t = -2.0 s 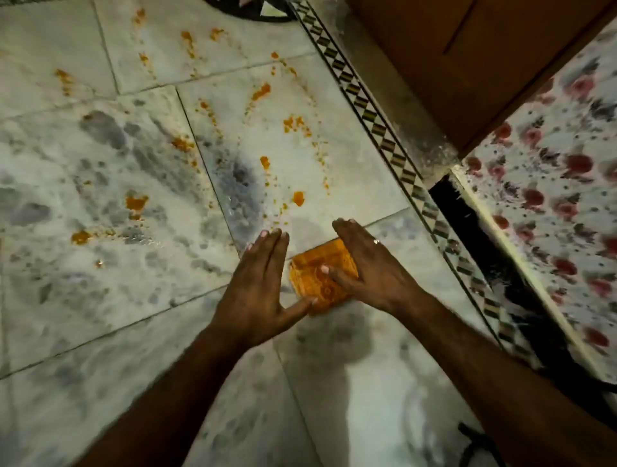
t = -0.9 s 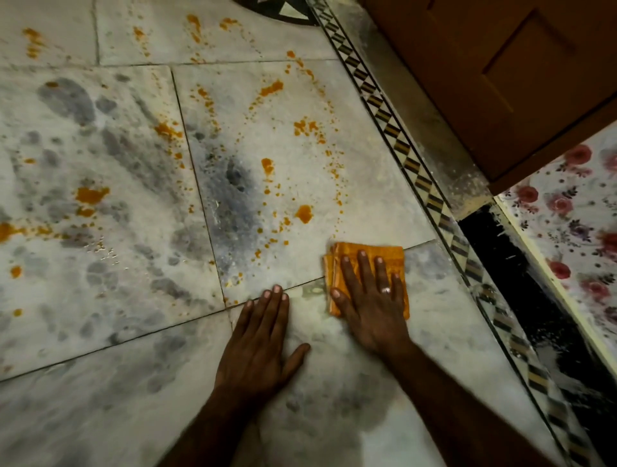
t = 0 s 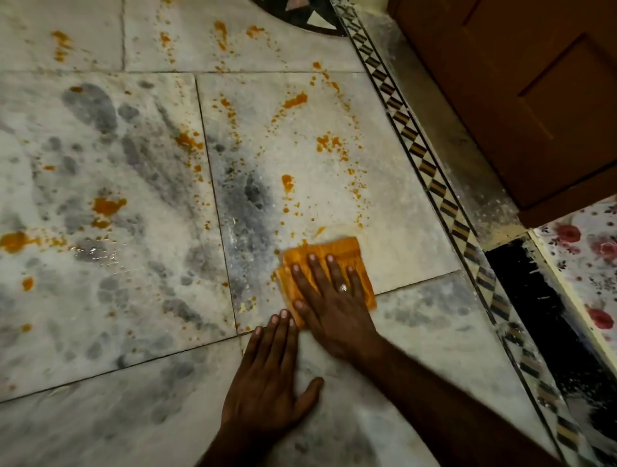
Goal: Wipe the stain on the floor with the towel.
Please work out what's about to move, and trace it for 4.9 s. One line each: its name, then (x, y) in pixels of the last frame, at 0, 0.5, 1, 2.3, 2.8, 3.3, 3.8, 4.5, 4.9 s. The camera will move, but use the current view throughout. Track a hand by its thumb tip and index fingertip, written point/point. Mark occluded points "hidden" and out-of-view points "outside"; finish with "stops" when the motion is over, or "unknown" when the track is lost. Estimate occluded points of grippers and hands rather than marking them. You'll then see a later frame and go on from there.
orange folded towel: (326, 281) (370, 302) (354, 278) (260, 263) (189, 265) (187, 327) (237, 283) (200, 248) (174, 278)
left hand: (316, 378)/(289, 323) (308, 365)/(282, 318) (259, 347)/(239, 309) (140, 346)/(114, 309) (126, 337)/(105, 301) (121, 336)/(103, 302) stops
right hand: (301, 301)/(300, 267) (339, 315)/(349, 281) (324, 290)/(338, 254) (234, 275)/(251, 238) (161, 288)/(168, 247) (149, 353)/(173, 307) (208, 300)/(236, 264) (176, 272)/(196, 237) (145, 311)/(161, 268)

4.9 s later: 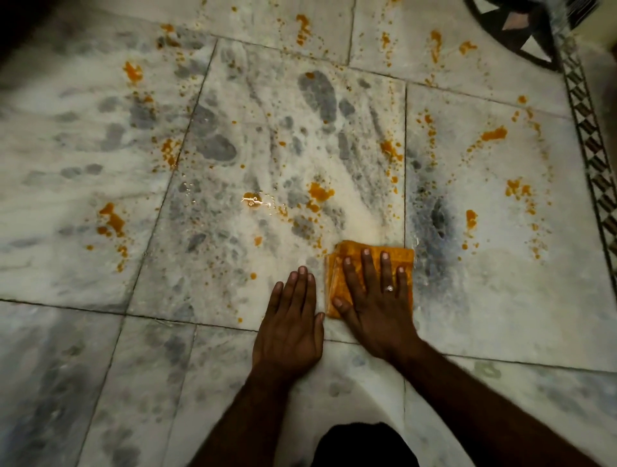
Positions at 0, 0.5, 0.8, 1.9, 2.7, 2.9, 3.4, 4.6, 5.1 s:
orange folded towel: (370, 281) (369, 296) (361, 249) (272, 261) (251, 249) (203, 290) (182, 288) (182, 244) (235, 201)
left hand: (318, 312)/(307, 276) (315, 312)/(304, 276) (289, 312)/(276, 278) (205, 308)/(182, 277) (135, 294)/(101, 275) (128, 285)/(95, 269) (85, 286)/(51, 269) (98, 247)/(73, 229) (108, 221)/(82, 200)
right hand: (338, 299)/(350, 264) (340, 315)/(348, 277) (336, 267)/(344, 230) (249, 289)/(250, 249) (223, 273)/(232, 233) (178, 324)/(172, 283) (162, 322)/(150, 283) (155, 265)/(161, 238) (210, 219)/(218, 189)

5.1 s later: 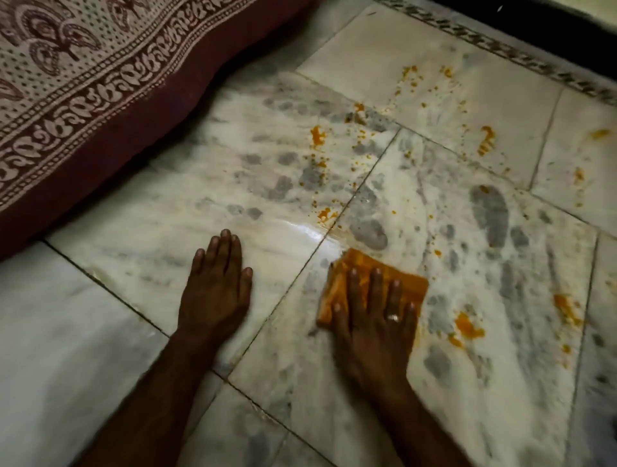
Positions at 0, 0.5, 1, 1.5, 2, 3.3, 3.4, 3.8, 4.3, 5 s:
orange folded towel: (373, 299) (409, 305) (448, 317) (487, 367) (541, 436) outside outside outside outside outside
left hand: (246, 269)/(231, 237) (298, 281)/(289, 248) (358, 310)/(352, 273) (358, 312)/(353, 274) (470, 395)/(457, 347) (563, 448)/(545, 391) (580, 455)/(559, 397) (608, 464)/(586, 407) outside outside
right hand: (342, 309)/(357, 276) (379, 316)/(392, 282) (421, 323)/(436, 291) (452, 369)/(466, 332) (501, 436)/(516, 394) (609, 466)/outside outside outside outside outside

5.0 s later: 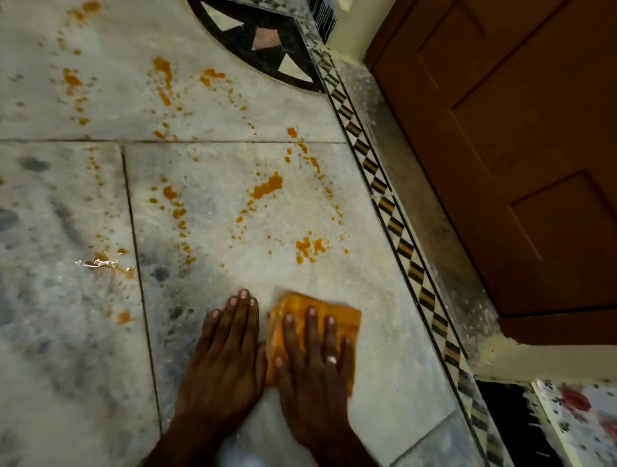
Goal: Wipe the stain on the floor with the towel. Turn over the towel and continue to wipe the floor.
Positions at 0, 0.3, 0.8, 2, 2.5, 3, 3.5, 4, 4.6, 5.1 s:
orange folded towel: (313, 344) (327, 260) (320, 270) (243, 339) (202, 364) outside outside outside outside outside
left hand: (255, 340)/(244, 301) (256, 332)/(243, 294) (270, 303)/(260, 268) (203, 326)/(195, 281) outside/(10, 384) outside outside outside outside outside
right hand: (281, 359)/(292, 317) (303, 269)/(311, 237) (295, 280)/(302, 246) (177, 368)/(203, 313) (180, 382)/(184, 354) outside outside/(106, 388) outside/(61, 419) (145, 451)/(111, 415) outside/(169, 465)

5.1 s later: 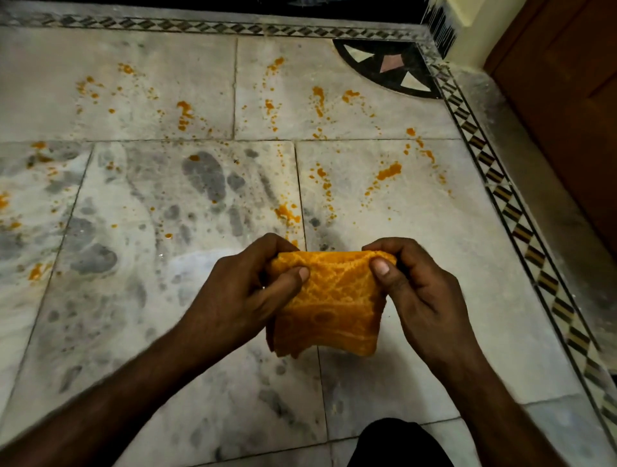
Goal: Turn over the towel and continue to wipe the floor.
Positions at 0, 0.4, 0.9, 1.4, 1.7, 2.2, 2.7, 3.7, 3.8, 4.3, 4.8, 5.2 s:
orange folded towel: (328, 301) (317, 274) (309, 286) (340, 265) (282, 242) (327, 275) (334, 240) (265, 244) (265, 228) (191, 246) (187, 257) (215, 220)
left hand: (305, 270)/(300, 269) (273, 261)/(258, 243) (253, 272)/(242, 248) (252, 274)/(240, 245) (250, 272)/(239, 245) (249, 273)/(238, 243) (247, 273)/(237, 244) (229, 273)/(222, 244) (216, 267)/(207, 240) (157, 274)/(144, 252) (149, 276)/(135, 249) (119, 279)/(100, 255)
right hand: (382, 258)/(366, 251) (328, 255)/(335, 236) (286, 296)/(291, 257) (320, 265)/(333, 235) (262, 241)/(263, 212) (310, 275)/(322, 245) (317, 239)/(332, 215) (244, 248)/(248, 217) (245, 232)/(245, 202) (167, 255)/(165, 224) (165, 270)/(162, 236) (197, 224)/(209, 197)

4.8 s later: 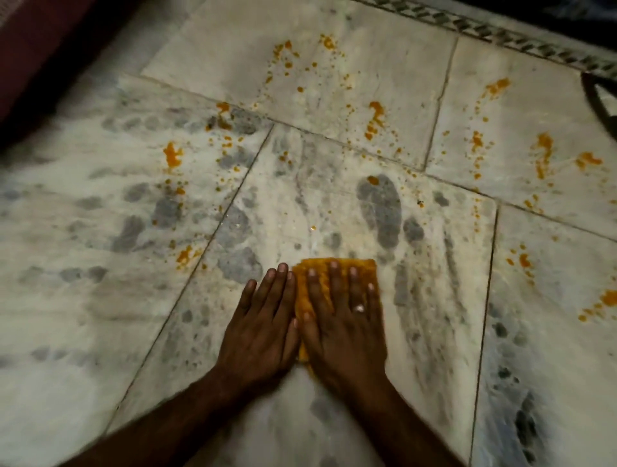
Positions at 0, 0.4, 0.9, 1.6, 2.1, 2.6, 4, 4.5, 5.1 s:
orange folded towel: (338, 312) (383, 279) (339, 246) (310, 235) (241, 226) (188, 267) (219, 177) (197, 152) (221, 128)
left hand: (291, 316)/(286, 274) (260, 303)/(248, 264) (223, 301)/(210, 263) (188, 293)/(172, 258) (159, 269)/(140, 239) (123, 261)/(112, 239) (132, 223)/(118, 194) (145, 196)/(122, 174) (160, 189)/(149, 163)
right hand: (310, 315)/(319, 272) (362, 275)/(382, 244) (316, 246)/(326, 211) (287, 234)/(300, 201) (214, 237)/(216, 199) (155, 286)/(147, 250) (194, 181)/(198, 149) (170, 154)/(172, 127) (195, 128)/(200, 102)

